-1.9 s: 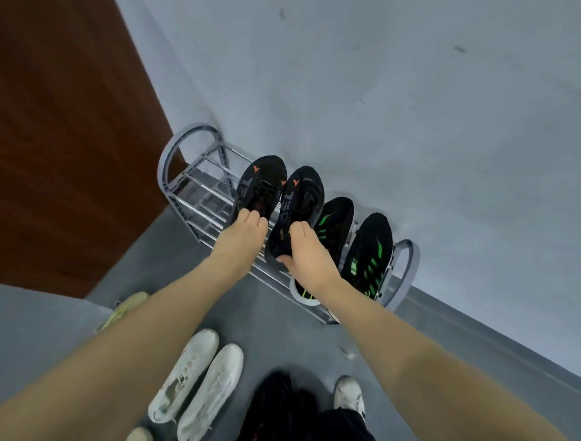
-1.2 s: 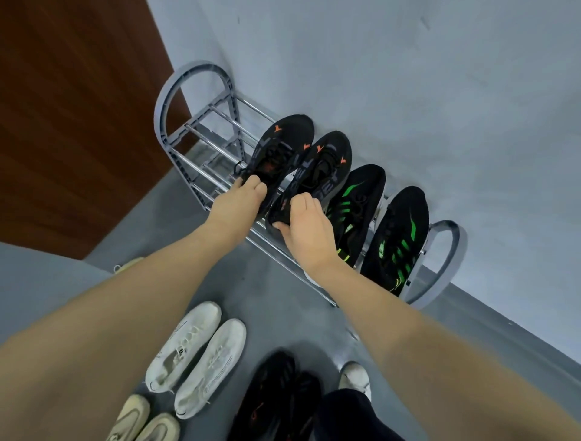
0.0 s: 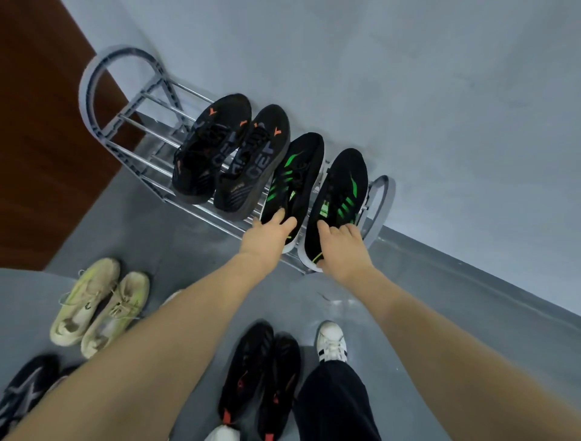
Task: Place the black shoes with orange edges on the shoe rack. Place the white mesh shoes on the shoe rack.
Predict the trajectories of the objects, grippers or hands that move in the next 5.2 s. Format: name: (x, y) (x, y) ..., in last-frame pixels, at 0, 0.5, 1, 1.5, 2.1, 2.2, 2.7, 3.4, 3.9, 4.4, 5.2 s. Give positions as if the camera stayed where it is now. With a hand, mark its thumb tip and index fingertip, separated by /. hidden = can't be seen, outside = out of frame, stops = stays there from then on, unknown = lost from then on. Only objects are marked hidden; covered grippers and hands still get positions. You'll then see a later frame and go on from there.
black shoe with orange marks: (253, 162) (253, 162) (253, 162) (248, 149) (244, 155) (244, 156) (242, 168) stops
white mesh shoe: (222, 435) (222, 435) (222, 435) (222, 435) (222, 435) (222, 435) (222, 435) (222, 435) (222, 435) (223, 423) outside
left hand: (260, 247)/(287, 223) (249, 242)/(275, 218) (226, 217)/(230, 175) (182, 199)/(196, 167) (169, 195)/(181, 177) (170, 197)/(182, 180) (158, 216)/(167, 172) outside outside outside outside
right hand: (326, 255)/(322, 226) (318, 249)/(313, 234) (273, 216)/(281, 187) (224, 204)/(231, 183) (217, 200)/(231, 190) (219, 200)/(231, 187) (216, 219)/(220, 182) outside outside outside outside

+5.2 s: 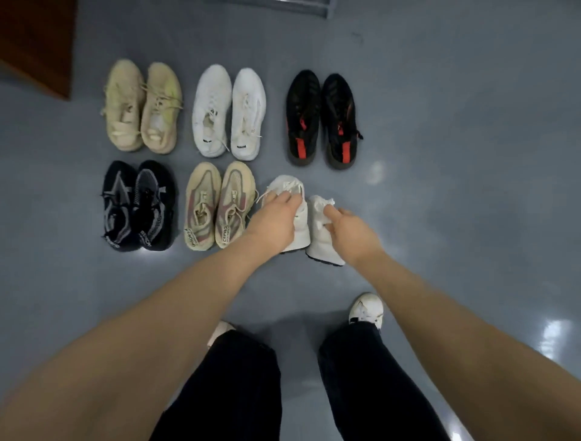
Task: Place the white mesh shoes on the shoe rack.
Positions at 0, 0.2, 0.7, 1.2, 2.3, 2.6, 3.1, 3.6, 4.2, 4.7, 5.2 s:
white mesh shoe: (287, 211) (248, 186) (37, 42) outside outside outside outside outside outside outside outside
white mesh shoe: (323, 230) (293, 201) (137, 59) outside outside outside outside (192, 9) outside outside outside
left hand: (281, 219)/(295, 199) (239, 232)/(243, 192) (2, 108)/(13, 24) outside outside outside (138, 38)/(151, 23) (145, 50)/(155, 45) outside outside outside
right hand: (334, 227)/(325, 214) (303, 219)/(297, 193) (159, 73)/(131, 27) outside outside outside outside (201, 55)/(191, 37) outside outside outside

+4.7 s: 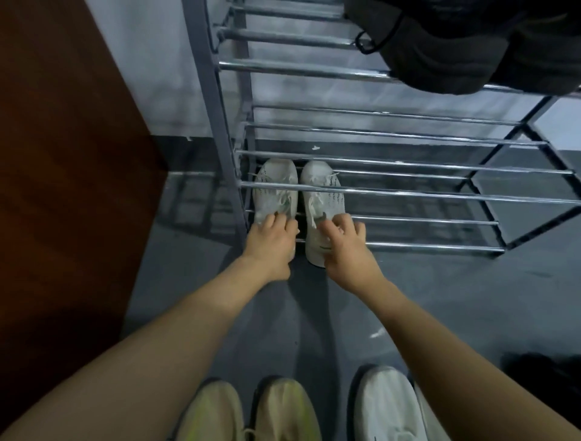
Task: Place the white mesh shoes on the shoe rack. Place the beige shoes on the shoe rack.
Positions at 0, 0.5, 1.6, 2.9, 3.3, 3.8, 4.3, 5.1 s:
beige shoe: (212, 414) (212, 414) (212, 414) (263, 364) (265, 347) (266, 341) (322, 300) (398, 220)
beige shoe: (286, 412) (286, 412) (286, 412) (322, 360) (322, 351) (325, 348) (356, 354) (441, 245)
left hand: (283, 261)/(292, 223) (272, 248)/(289, 217) (269, 289)/(274, 261) (285, 303)/(290, 291) (281, 403)/(286, 351) outside/(268, 428) (293, 431)/(300, 430) (390, 276)/(408, 263)
right hand: (333, 253)/(319, 227) (321, 244)/(316, 218) (316, 277)/(316, 262) (328, 311)/(329, 289) outside/(300, 416) outside/(313, 419) outside (457, 302)/(443, 276)

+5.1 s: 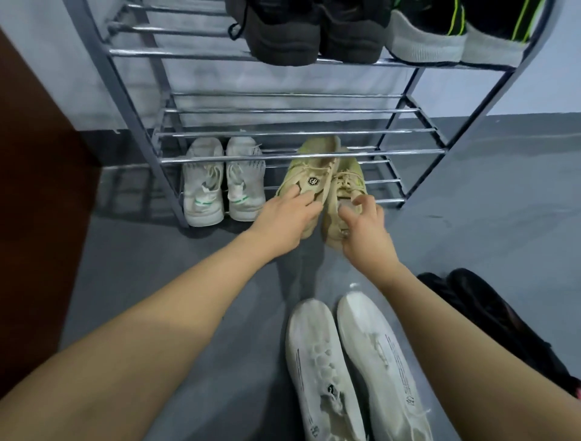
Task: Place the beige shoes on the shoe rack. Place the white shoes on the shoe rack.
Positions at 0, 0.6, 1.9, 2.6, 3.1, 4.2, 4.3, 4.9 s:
beige shoe: (307, 182) (291, 164) (291, 175) stops
beige shoe: (344, 198) (324, 171) stops
white shoe with black lettering: (322, 373) (322, 373) (322, 373) (330, 397) (323, 332) (323, 323) (323, 324) (378, 255)
white shoe with black lettering: (383, 366) (383, 366) (383, 366) (412, 379) (396, 321) (392, 325) (393, 327) (455, 250)
left hand: (298, 223)/(310, 211) (295, 199)/(303, 182) (304, 214)/(302, 178) (318, 302)/(311, 287) (310, 258)/(308, 246) (332, 316)/(326, 305) (329, 313)/(325, 304) (380, 242)/(372, 236)
right hand: (350, 236)/(339, 218) (340, 199)/(334, 188) (339, 208)/(327, 190) (352, 300)/(337, 287) (353, 250)/(338, 243) (350, 315)/(355, 300) (355, 312)/(356, 298) (411, 237)/(412, 230)

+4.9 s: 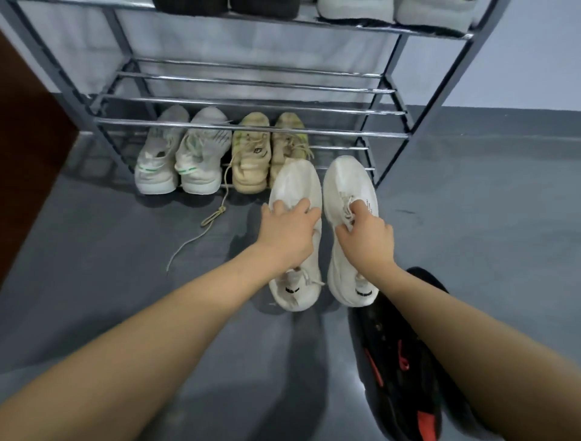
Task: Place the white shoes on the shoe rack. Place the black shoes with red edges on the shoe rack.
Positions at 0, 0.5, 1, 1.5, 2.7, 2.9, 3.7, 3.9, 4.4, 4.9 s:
white shoe with black lettering: (295, 235) (322, 181) (320, 175) (323, 171) (322, 148) stops
white shoe with black lettering: (350, 231) (365, 183) (358, 180) (359, 175) (359, 153) stops
black shoe with red tabs: (398, 368) (398, 368) (398, 368) (398, 368) (398, 368) (398, 368) (398, 368) (398, 368) (414, 357) (408, 357)
black shoe with red tabs: (458, 382) (458, 382) (458, 382) (458, 382) (458, 382) (458, 382) (458, 382) (458, 382) (484, 353) (476, 350)
left hand: (312, 225)/(308, 218) (338, 166)/(333, 164) (331, 168)/(336, 151) (306, 220)/(322, 194) (324, 186)/(324, 162) (325, 189)/(322, 166) (329, 196)/(329, 158) (339, 211)/(336, 179) (399, 306)/(403, 286) (394, 312)/(391, 313)
right hand: (347, 222)/(350, 216) (369, 170)/(365, 167) (352, 184)/(359, 161) (338, 234)/(350, 196) (369, 193)/(359, 177) (370, 200)/(363, 182) (370, 204)/(361, 181) (376, 217)/(373, 201) (413, 286)/(420, 276) (413, 313)/(419, 308)

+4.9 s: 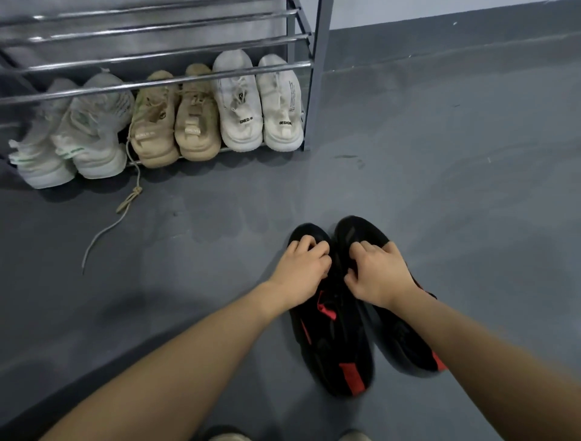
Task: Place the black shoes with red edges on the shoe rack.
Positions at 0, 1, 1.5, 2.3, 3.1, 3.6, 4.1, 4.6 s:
black shoe with red tabs: (329, 314) (167, 266) (154, 259) (151, 253) (80, 244) (44, 229) outside outside
black shoe with red tabs: (390, 296) (57, 220) (37, 227) (44, 251) outside outside hidden hidden
left hand: (328, 268)/(326, 268) (95, 233)/(104, 230) (136, 236)/(129, 236) (182, 289)/(164, 269) (120, 294)/(113, 271) (20, 289)/(27, 244) outside outside
right hand: (347, 265)/(355, 259) (150, 201)/(151, 197) (166, 223)/(167, 213) (213, 272)/(198, 258) (148, 257)/(145, 248) (69, 249)/(78, 236) outside outside

